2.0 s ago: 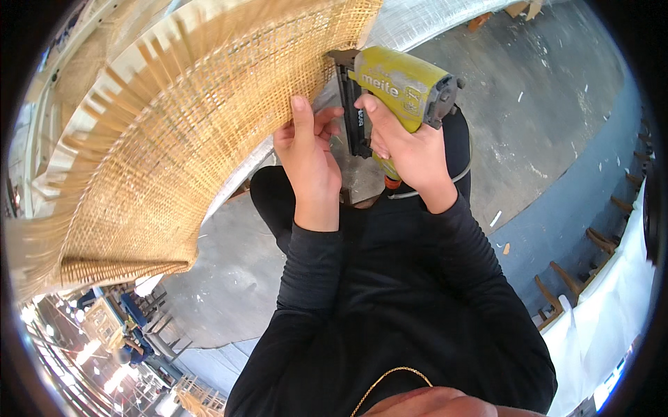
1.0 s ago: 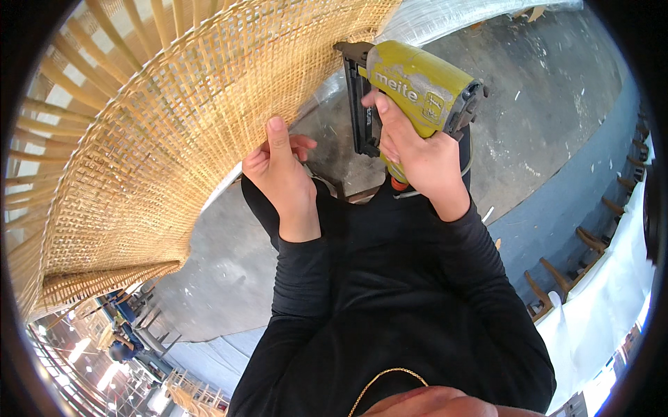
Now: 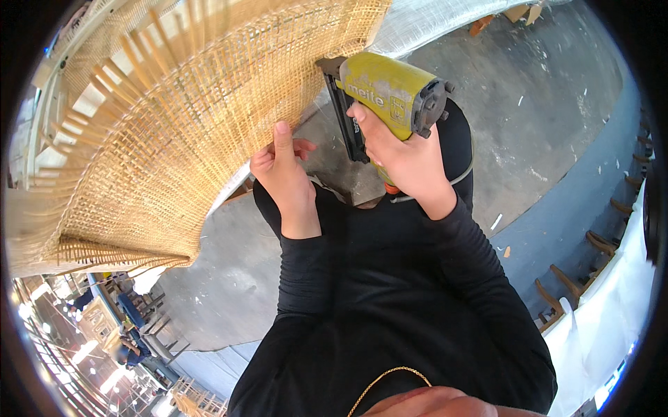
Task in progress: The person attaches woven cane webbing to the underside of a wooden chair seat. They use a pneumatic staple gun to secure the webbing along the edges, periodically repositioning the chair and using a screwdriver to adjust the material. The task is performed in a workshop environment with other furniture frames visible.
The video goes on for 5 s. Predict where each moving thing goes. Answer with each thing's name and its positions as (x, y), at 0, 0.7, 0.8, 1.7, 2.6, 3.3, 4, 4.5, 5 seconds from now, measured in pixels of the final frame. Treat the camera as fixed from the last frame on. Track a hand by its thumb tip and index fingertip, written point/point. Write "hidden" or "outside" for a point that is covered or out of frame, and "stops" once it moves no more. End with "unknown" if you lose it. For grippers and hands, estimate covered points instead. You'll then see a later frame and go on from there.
yellow-green pneumatic staple gun: (384, 96) (369, 100) (369, 104) (384, 126) (484, 83) (486, 27) outside outside outside
yellow and blue screwdriver: hidden hidden hidden hidden hidden (133, 250) (182, 355) (306, 190) (298, 205)
wooden chair with cane webbing: (193, 120) (184, 120) (184, 123) (179, 125) (175, 129) stops
left hand: (279, 121)/(287, 122) (278, 121)/(287, 122) (280, 122)/(288, 123) (234, 167)/(242, 168) (280, 253)/(275, 227) (135, 252)/(132, 258) (215, 340)/(188, 324) (317, 212)/(307, 182) (278, 234)/(312, 197)
right hand: (356, 116)/(354, 98) (346, 127)/(345, 106) (345, 129)/(344, 108) (364, 147)/(358, 117) (468, 78)/(471, 83) outside outside stops

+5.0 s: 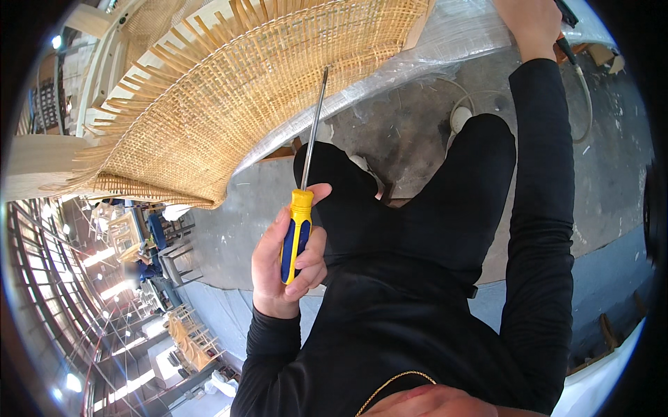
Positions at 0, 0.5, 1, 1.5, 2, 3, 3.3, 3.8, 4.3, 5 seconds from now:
yellow and blue screwdriver: (303, 190) (294, 191) (301, 190) (317, 185) (323, 159) (327, 184) (328, 186) (333, 190) (341, 191) (360, 186)
left hand: (276, 209)/(320, 186) (261, 209)/(308, 190) (269, 207)/(315, 188) (303, 195)/(335, 178) (318, 178)/(338, 161) (309, 204)/(337, 195) (310, 206)/(336, 198) (323, 213)/(339, 203) (335, 214)/(345, 203) (355, 206)/(368, 194)

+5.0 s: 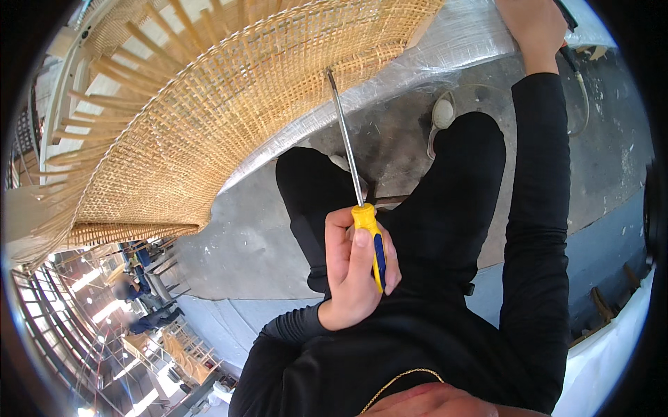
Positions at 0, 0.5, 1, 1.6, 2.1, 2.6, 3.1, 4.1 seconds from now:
yellow-green pneumatic staple gun: (567, 19) outside outside outside outside outside outside outside
yellow and blue screwdriver: (362, 205) (336, 156) (331, 167) (345, 179) (317, 182) (290, 199) (266, 200) (320, 198)
left hand: (360, 227)/(370, 212) (342, 176)/(328, 161) (335, 186)/(323, 170) (336, 201)/(332, 183) (297, 196)/(332, 197) (265, 213)/(303, 218) (239, 207)/(275, 220) (306, 217)/(332, 202)

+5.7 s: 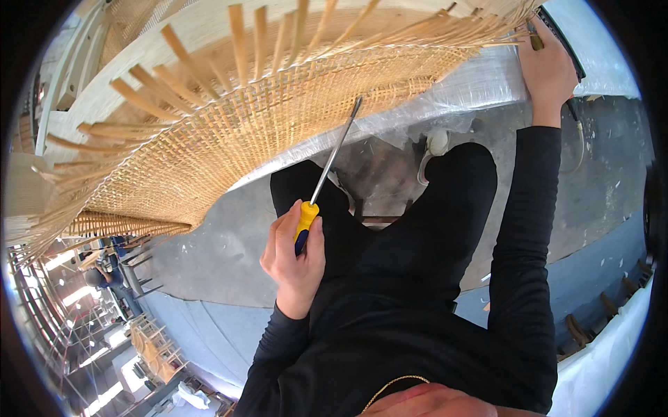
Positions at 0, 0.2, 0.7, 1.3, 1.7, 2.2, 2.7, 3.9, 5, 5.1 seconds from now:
yellow-green pneumatic staple gun: (551, 38) (549, 35) (550, 41) (547, 35) (540, 37) (588, 148) (590, 217) (421, 159) (412, 160) (414, 160)
yellow and blue screwdriver: (312, 202) (301, 213) (287, 204) (348, 226) (153, 260) (137, 196) (135, 188) (125, 215) stops
left hand: (312, 220)/(298, 206) (304, 231)/(286, 212) (265, 211)/(300, 214) (340, 244)/(334, 231) (156, 254)/(161, 257) (139, 211)/(133, 212) (136, 198)/(128, 195) (269, 149)/(281, 168) (279, 147)/(288, 157) (281, 149)/(290, 156)
right hand: (521, 27)/(531, 16) (520, 23)/(527, 10) (525, 23)/(527, 11) (516, 25)/(529, 9) (529, 40)/(538, 31) (588, 148)/(580, 156) (594, 216)/(594, 192) (398, 174)/(394, 151) (386, 174)/(387, 148) (388, 177)/(390, 150)

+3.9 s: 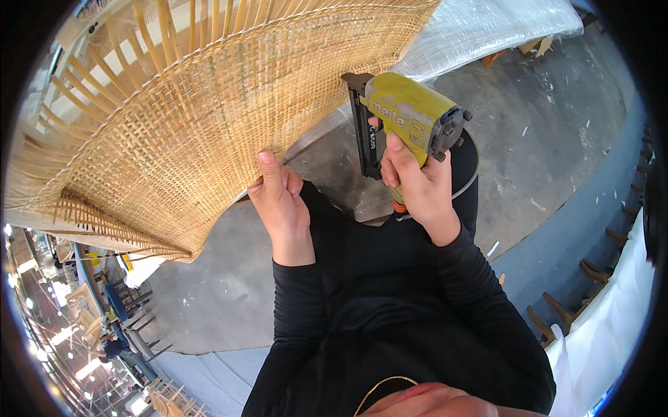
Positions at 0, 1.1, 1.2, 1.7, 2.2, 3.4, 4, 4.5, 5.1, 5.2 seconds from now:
yellow-green pneumatic staple gun: (405, 121) (398, 124) (399, 125) (419, 138) (409, 135) (391, 126) (394, 132) (396, 134) (415, 136) (417, 131)
wooden chair with cane webbing: (209, 120) (211, 121) (214, 123) (209, 135) (215, 132) (218, 114) (224, 132) (226, 127) (223, 101) (223, 101)
left hand: (260, 153)/(275, 171) (270, 152)/(279, 162) (272, 153)/(281, 160) (273, 156)/(285, 167) (271, 156)/(284, 174) (273, 154)/(282, 162) (280, 157)/(289, 165) (285, 154)/(286, 149) (225, 236)/(218, 227) (176, 249)/(149, 251)
right hand: (389, 138)/(380, 121) (378, 142)/(373, 121) (380, 145)/(376, 124) (394, 149)/(384, 134) (386, 149)/(379, 133) (371, 145)/(367, 127) (373, 157)/(372, 138) (370, 156)/(367, 138) (397, 156)/(397, 140) (402, 160)/(402, 145)

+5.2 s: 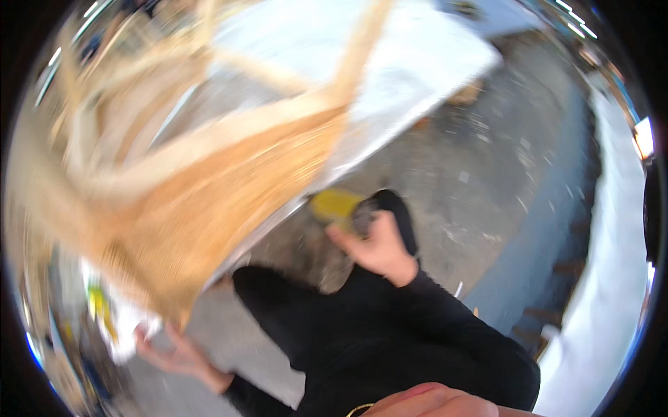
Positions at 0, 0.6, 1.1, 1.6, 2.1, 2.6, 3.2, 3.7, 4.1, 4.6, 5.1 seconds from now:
yellow-green pneumatic staple gun: (342, 208) (342, 204) (354, 205) (335, 196) (329, 195) (326, 199) (324, 203) (320, 208) (313, 217) (307, 219) (300, 227)
wooden chair with cane webbing: (198, 198) (197, 167) (207, 197) (204, 204) (206, 202) (214, 197) (217, 195) (219, 188) (216, 185) (212, 186) (217, 187)
left hand: (170, 320)/(146, 321) (170, 286)/(146, 288) (272, 250)/(254, 234) (252, 229)/(258, 231) (255, 231)/(256, 229) (253, 229)/(258, 230) (255, 228)/(260, 227) (261, 227)/(262, 224) (246, 242)/(265, 253) (240, 251)/(251, 255) (240, 257)/(250, 264)
right hand: (334, 232)/(334, 221) (340, 224)/(342, 211) (337, 220)/(334, 210) (317, 209)/(316, 199) (310, 211)/(312, 205) (309, 217)/(308, 208) (308, 222)/(306, 213) (301, 226)/(303, 219) (296, 233)/(294, 223) (292, 238)/(289, 225) (286, 245)/(283, 231)

